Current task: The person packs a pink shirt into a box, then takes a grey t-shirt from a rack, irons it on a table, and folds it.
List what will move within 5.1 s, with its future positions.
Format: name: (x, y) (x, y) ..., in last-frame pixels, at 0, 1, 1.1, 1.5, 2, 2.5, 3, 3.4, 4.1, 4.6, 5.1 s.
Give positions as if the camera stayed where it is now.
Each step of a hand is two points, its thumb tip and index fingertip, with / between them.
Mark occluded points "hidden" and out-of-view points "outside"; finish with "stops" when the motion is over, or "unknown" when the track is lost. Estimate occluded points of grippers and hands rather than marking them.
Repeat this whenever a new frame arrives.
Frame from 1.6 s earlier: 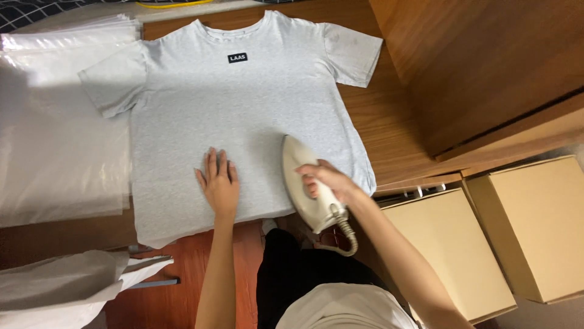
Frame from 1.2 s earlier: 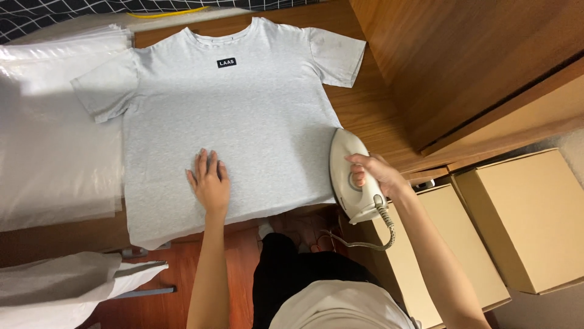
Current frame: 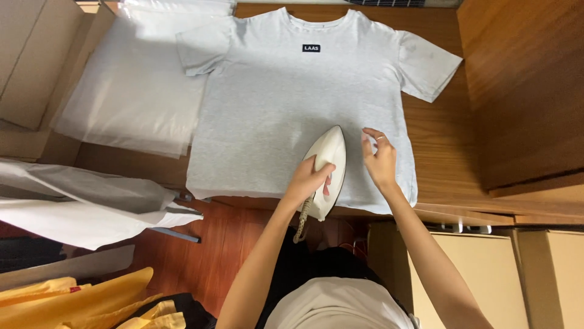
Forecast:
white electric iron: (323, 172) (201, 176) (210, 168) (315, 137) (279, 135) (223, 138) (318, 109) (283, 98) (257, 91) (273, 67) (232, 63)
left hand: (333, 168)/(330, 171) (201, 161)/(200, 172) (220, 153)/(220, 168) (325, 120)/(320, 136) (287, 120)/(285, 133) (227, 120)/(227, 130) (328, 93)/(326, 103) (289, 81)/(285, 94) (262, 72)/(262, 86) (280, 47)/(278, 62) (241, 40)/(241, 56)
right hand: (365, 138)/(362, 132) (351, 148)/(355, 133) (350, 148)/(354, 133) (355, 147)/(356, 134) (353, 146)/(356, 134) (353, 145)/(355, 133) (344, 115)/(342, 104) (337, 108)/(340, 94) (337, 103)/(340, 93) (315, 75)/(317, 62) (311, 71)/(317, 62)

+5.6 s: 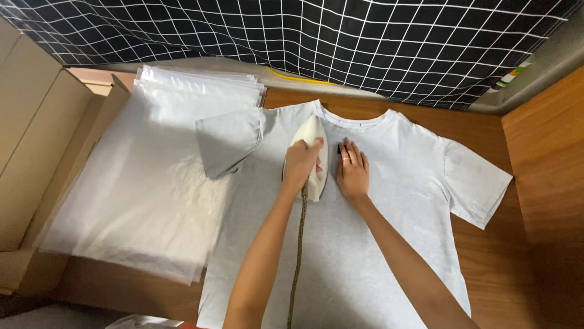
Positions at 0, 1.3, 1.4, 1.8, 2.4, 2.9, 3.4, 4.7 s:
white electric iron: (309, 159) (297, 167) (306, 165) (277, 154) (224, 152) (189, 161) (210, 144) (173, 169)
left hand: (320, 142)/(317, 155) (309, 147)/(302, 159) (318, 147)/(313, 159) (283, 138)/(281, 148) (225, 137)/(221, 145) (190, 144)/(186, 155) (218, 124)/(213, 136) (191, 146)/(192, 158)
right hand: (340, 161)/(340, 144) (338, 161)/(339, 144) (339, 160)/(339, 144) (338, 162)/(339, 145) (274, 161)/(272, 147) (270, 160)/(266, 146) (269, 159)/(264, 145) (277, 162)/(271, 153)

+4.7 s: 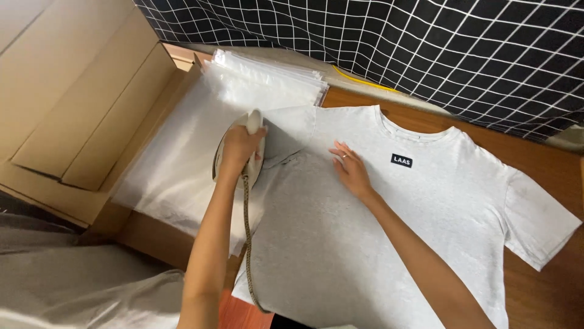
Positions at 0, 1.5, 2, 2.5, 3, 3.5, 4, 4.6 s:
white electric iron: (242, 148) (562, 322) outside (561, 232) (581, 254) outside (554, 235) outside
left hand: (263, 130)/(259, 141) (494, 211)/(493, 209) (490, 187)/(494, 180) (514, 197)/(514, 178) (516, 197)/(514, 180) (517, 198)/(514, 181) (517, 197)/(518, 180) (513, 199)/(511, 182)
right hand: (333, 160)/(328, 150) outside/(575, 308) outside (576, 210)/(570, 221) outside outside (574, 213)/(566, 228) outside

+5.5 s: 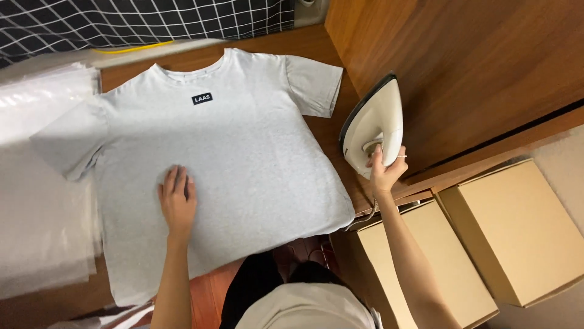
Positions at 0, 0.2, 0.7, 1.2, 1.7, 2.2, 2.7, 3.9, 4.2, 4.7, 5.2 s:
white electric iron: (374, 128) (377, 133) (385, 155) stops
left hand: (191, 180)/(185, 169) (188, 198)/(180, 187) (173, 230)/(166, 220) (125, 284)/(109, 284) (123, 284)/(112, 297) (111, 281)/(111, 285) (92, 279)/(90, 279) (179, 195)/(177, 187) (199, 199)/(187, 184) (186, 206)/(166, 193) (179, 213)/(171, 202)
right hand: (377, 145)/(382, 153) (383, 150)/(390, 157) (383, 173)/(388, 174) (352, 208)/(361, 204) (351, 206)/(358, 205) (350, 201)/(356, 200) (352, 188)/(355, 183) (229, 180)/(232, 178) (243, 181)/(243, 159) (256, 182)/(255, 167) (334, 183)/(332, 174)

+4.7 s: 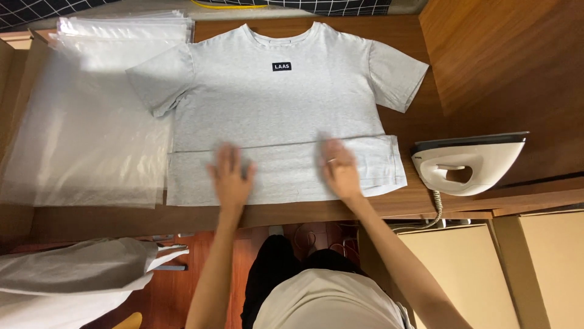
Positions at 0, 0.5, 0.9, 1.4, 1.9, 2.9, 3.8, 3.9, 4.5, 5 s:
white electric iron: (466, 164) (466, 164) (467, 163) (412, 195) (298, 202) (339, 200) (385, 200) (355, 204) (392, 214) (406, 218)
left hand: (252, 165)/(238, 148) (246, 170)/(241, 158) (255, 179)/(250, 165) (258, 184)/(254, 169) (264, 175)/(263, 160) (277, 177)/(271, 159) (277, 178)/(270, 160) (277, 178)/(270, 160) (277, 177)/(271, 160) (275, 167)/(269, 155)
right hand: (319, 159)/(321, 145) (405, 178)/(407, 168) (451, 182)/(464, 183) (418, 170)/(423, 172) (282, 190)/(286, 184) (328, 163)/(327, 182) (377, 171)/(370, 179) (346, 173)/(345, 188) (386, 185)/(386, 202) (405, 180)/(400, 198)

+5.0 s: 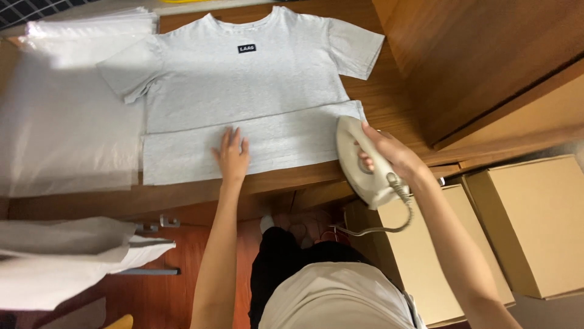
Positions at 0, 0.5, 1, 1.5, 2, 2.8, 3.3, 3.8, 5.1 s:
white electric iron: (367, 163) (292, 148) (247, 158) (164, 172) (225, 159) (155, 175) (283, 129) (419, 127) (427, 110)
left hand: (246, 138)/(239, 128) (300, 124)/(298, 133) (255, 158)/(253, 157) (165, 164)/(164, 167) (232, 149)/(230, 150) (168, 159)/(166, 163) (300, 138)/(295, 136) (268, 136)/(263, 130) (258, 135)/(255, 122)
right hand: (358, 123)/(358, 143) (303, 98)/(279, 122) (303, 138)/(304, 119) (303, 138)/(304, 119) (303, 138)/(304, 119) (303, 137)/(305, 118) (295, 92)/(270, 107) (447, 116)/(432, 135) (430, 125)/(448, 124)

